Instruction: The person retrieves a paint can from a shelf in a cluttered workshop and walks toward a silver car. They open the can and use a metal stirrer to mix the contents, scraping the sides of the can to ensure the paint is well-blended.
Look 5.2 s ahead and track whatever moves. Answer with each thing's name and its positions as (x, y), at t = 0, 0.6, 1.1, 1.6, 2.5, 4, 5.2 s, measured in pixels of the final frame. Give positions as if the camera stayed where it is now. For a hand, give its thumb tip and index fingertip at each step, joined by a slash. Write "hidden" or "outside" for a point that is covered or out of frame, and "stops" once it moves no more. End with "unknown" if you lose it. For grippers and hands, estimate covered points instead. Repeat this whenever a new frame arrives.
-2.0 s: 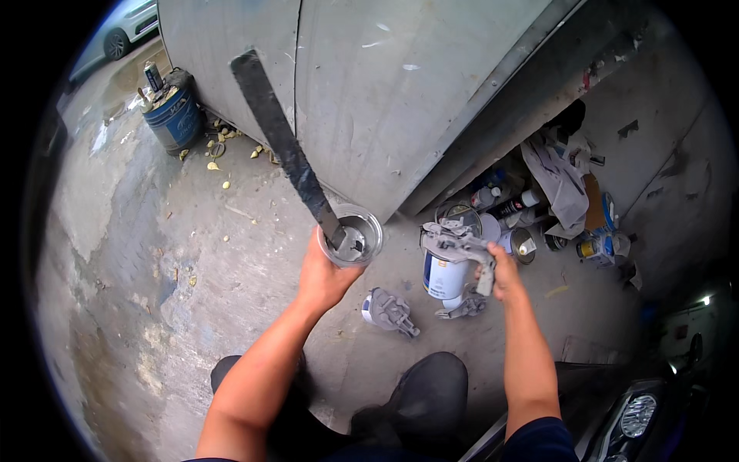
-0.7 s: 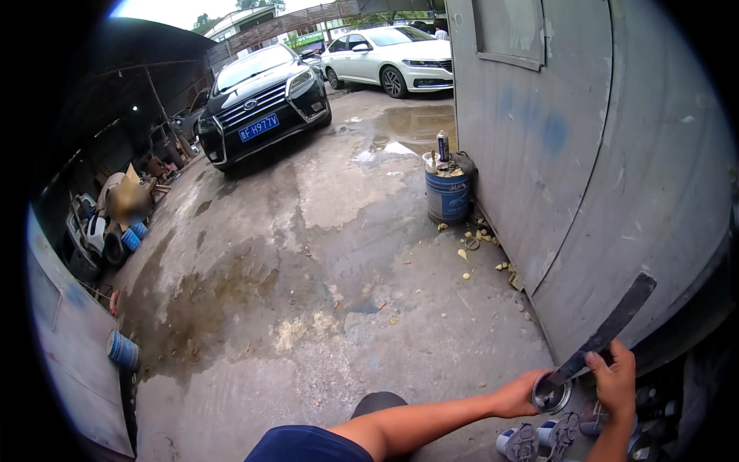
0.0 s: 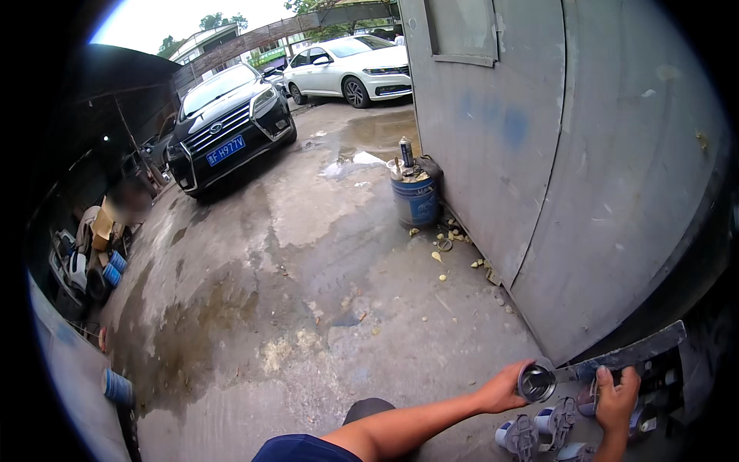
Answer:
clear plastic mixing cup: (536, 382) (538, 391) (534, 402) (544, 412) (550, 417) (553, 409) (559, 417)
long flat metal stirrer: (614, 360) (625, 379) (567, 413) (628, 403) (642, 426) (618, 433) (627, 432)
left hand: (526, 400)/(533, 358) (525, 410)/(539, 368) (523, 418)/(540, 379) (527, 425)/(550, 387) (530, 429)/(559, 393) (538, 424)/(559, 385) (544, 432)/(566, 389)
right hand: (594, 375)/(601, 372) (598, 389)/(602, 386) (576, 407)/(582, 400) (593, 414)/(601, 406) (606, 430)/(614, 420) (614, 434)/(622, 428) (621, 437)/(629, 432)

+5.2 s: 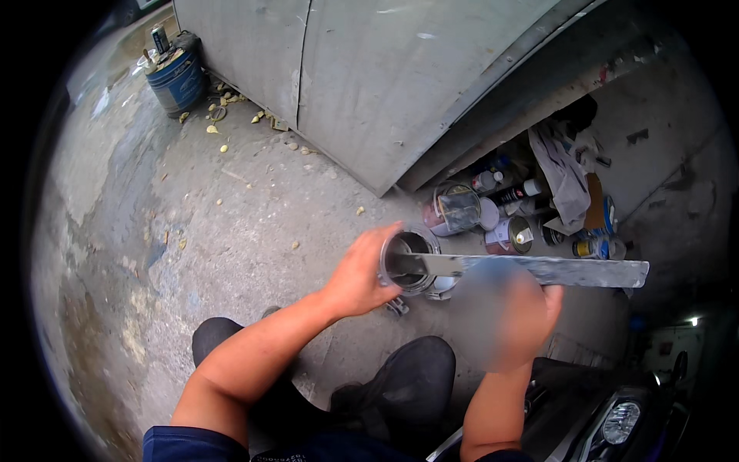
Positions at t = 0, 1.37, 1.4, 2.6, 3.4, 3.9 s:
clear plastic mixing cup: (409, 261) (369, 274) (368, 274) (412, 283) (403, 279) (420, 278)
long flat metal stirrer: (522, 270) (432, 273) (455, 274) (536, 252) (472, 315) (566, 296)
left hand: (400, 284)/(399, 224) (387, 284)/(395, 239) (388, 284)/(392, 237) (412, 310)/(419, 267) (401, 306)/(417, 262) (408, 297)/(420, 248)
right hand: (516, 279)/(525, 270) (473, 271)/(481, 257) (478, 280)/(485, 266) (497, 298)/(504, 296) (483, 312)/(485, 305) (517, 296)/(520, 289)

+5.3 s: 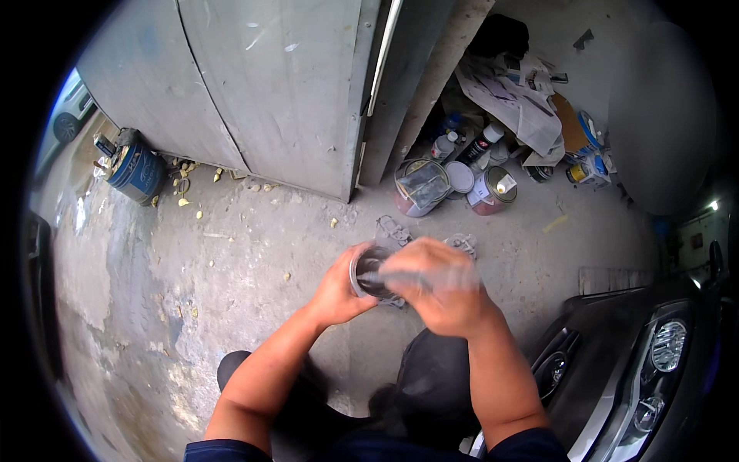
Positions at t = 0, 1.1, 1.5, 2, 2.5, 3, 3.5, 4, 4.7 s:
clear plastic mixing cup: (372, 273) (368, 254) (373, 260) (380, 282) (444, 309) (539, 424) outside outside outside
long flat metal stirrer: (421, 278) (475, 226) (471, 217) (452, 196) (495, 202) (600, 343) hidden hidden outside
left hand: (374, 298)/(370, 245) (369, 275)/(347, 228) (370, 284)/(355, 233) (378, 308)/(373, 254) (443, 339)/(446, 273) (521, 448)/(561, 389) outside outside outside
right hand: (408, 281)/(407, 267) (526, 224)/(522, 216) (483, 220)/(484, 204) (422, 245)/(424, 212) (584, 274)/(568, 241) (653, 422)/(657, 404) unknown

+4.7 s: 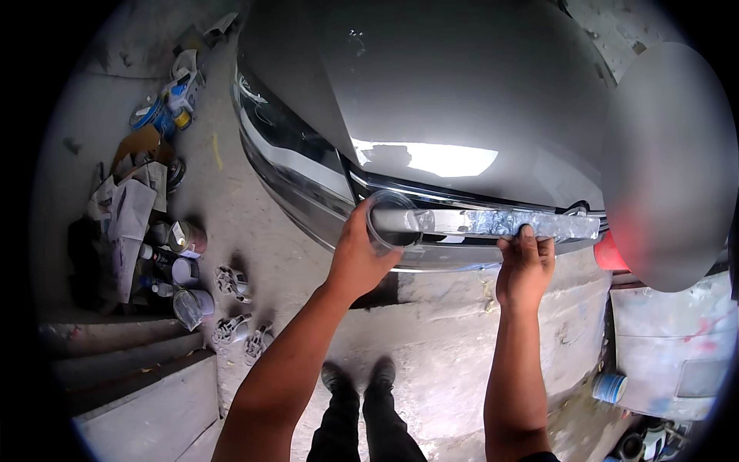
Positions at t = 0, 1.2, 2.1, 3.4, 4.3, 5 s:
clear plastic mixing cup: (393, 222) (402, 211) (364, 290) (227, 428) outside outside
long flat metal stirrer: (491, 223) (479, 211) (401, 238) outside outside outside
white paint can with gray pouring lid: (259, 344) (259, 344) (259, 344) (260, 340) (220, 318) (220, 318)
left hand: (398, 248)/(371, 198) (408, 236)/(373, 196) (376, 310)/(342, 266) (232, 420)/(216, 428) outside outside
right hand: (529, 227)/(527, 229) (515, 224)/(512, 228) (381, 275)/(380, 255) (282, 333)/(279, 319) (215, 338)/(222, 310) (167, 395)/(158, 363)

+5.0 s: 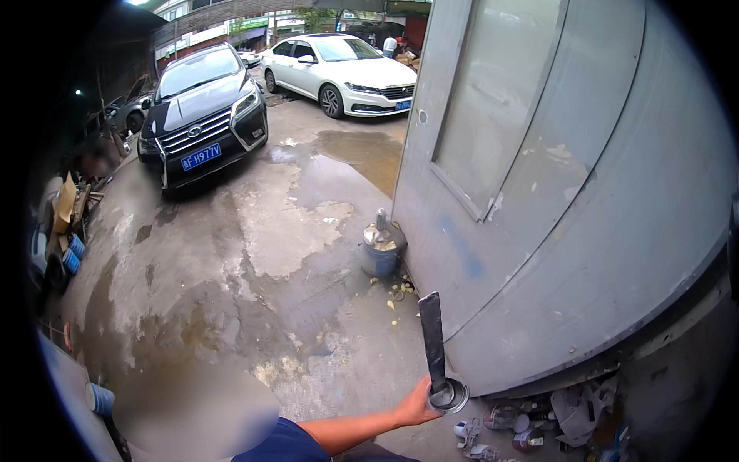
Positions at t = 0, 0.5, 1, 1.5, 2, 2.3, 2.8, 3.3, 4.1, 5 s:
clear plastic mixing cup: (447, 396) (483, 409) (512, 435) (517, 434) (519, 431) (521, 431) (521, 432) (520, 434) (448, 436) (434, 414)
long flat metal stirrer: (434, 344) (480, 336) (553, 364) (571, 365) (574, 357) (576, 355) (575, 354) (573, 358) (437, 376) (413, 384)
white paint can with gray pouring lid: (483, 453) (582, 443) (586, 458) (589, 449) (586, 443) (588, 440) (586, 438) (582, 441) (531, 444) (452, 430)
left hand: (443, 410)/(443, 377) (475, 427)/(482, 392) (497, 449)/(513, 412) (502, 447)/(519, 411) (504, 445)/(520, 407) (505, 444)/(522, 407) (505, 445)/(522, 409) (503, 448)/(521, 411) (439, 448)/(453, 417) (440, 422)/(438, 399)
right hand: outside (609, 445)/(622, 439) (619, 449)/(637, 436) (632, 436)/(638, 432) (626, 435)/(636, 429) (607, 445)/(638, 425) (625, 438)/(635, 429) (593, 454)/(631, 434) (565, 436)/(562, 447) (443, 461)/(442, 461)

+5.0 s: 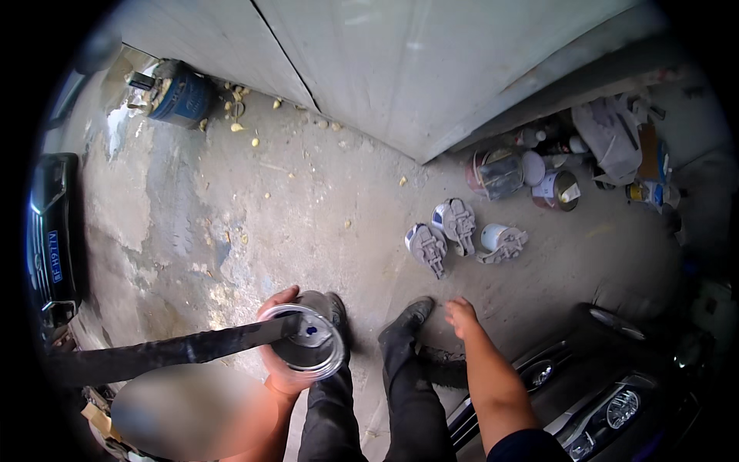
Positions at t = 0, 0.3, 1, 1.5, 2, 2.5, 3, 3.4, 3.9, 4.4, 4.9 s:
clear plastic mixing cup: (303, 342) (336, 434) outside hidden hidden hidden hidden hidden hidden hidden hidden
long flat metal stirrer: (179, 350) (126, 358) hidden hidden hidden hidden hidden hidden hidden hidden hidden
left hand: (338, 340)/(288, 295) (364, 449)/(295, 394) outside unknown
right hand: (449, 299)/(449, 296) (508, 334)/(509, 326) unknown

